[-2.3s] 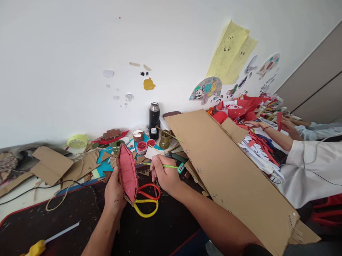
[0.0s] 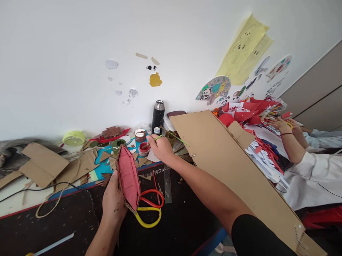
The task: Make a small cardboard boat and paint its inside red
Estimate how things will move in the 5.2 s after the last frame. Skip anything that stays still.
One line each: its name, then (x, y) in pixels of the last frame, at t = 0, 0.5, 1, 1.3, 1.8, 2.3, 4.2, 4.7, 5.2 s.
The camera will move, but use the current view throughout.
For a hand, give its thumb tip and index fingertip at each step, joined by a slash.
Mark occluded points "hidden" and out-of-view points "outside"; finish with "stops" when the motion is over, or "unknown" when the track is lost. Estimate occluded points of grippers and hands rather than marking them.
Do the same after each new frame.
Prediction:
green-handled paintbrush: (156, 140) (165, 141) (159, 166) (159, 167) (159, 167) (160, 166) (161, 170) (161, 176) (163, 179)
right hand: (146, 137)/(148, 145) (161, 133)/(159, 145) (156, 159)/(154, 171) (156, 160)/(154, 172) (155, 158)/(153, 170) (156, 157)/(154, 170) (159, 161)/(156, 175) (158, 165)/(157, 181) (160, 167)/(159, 182)

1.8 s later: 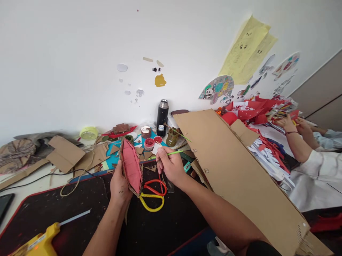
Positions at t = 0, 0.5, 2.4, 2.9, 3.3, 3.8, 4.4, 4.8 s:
green-handled paintbrush: (162, 156) (163, 156) (163, 159) (164, 164) (166, 167) stops
right hand: (159, 147)/(157, 160) (160, 147)/(158, 160) (162, 150)/(159, 164) (161, 153)/(160, 169) (163, 155)/(162, 170) (162, 156)/(162, 172) stops

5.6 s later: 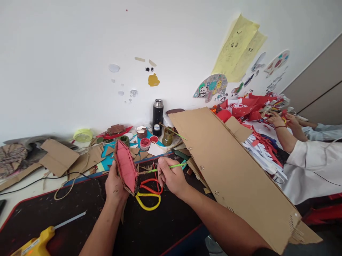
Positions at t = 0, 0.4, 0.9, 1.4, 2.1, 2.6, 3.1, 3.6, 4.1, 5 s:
green-handled paintbrush: (161, 169) (161, 169) (161, 169) (162, 171) (159, 171) (160, 175) stops

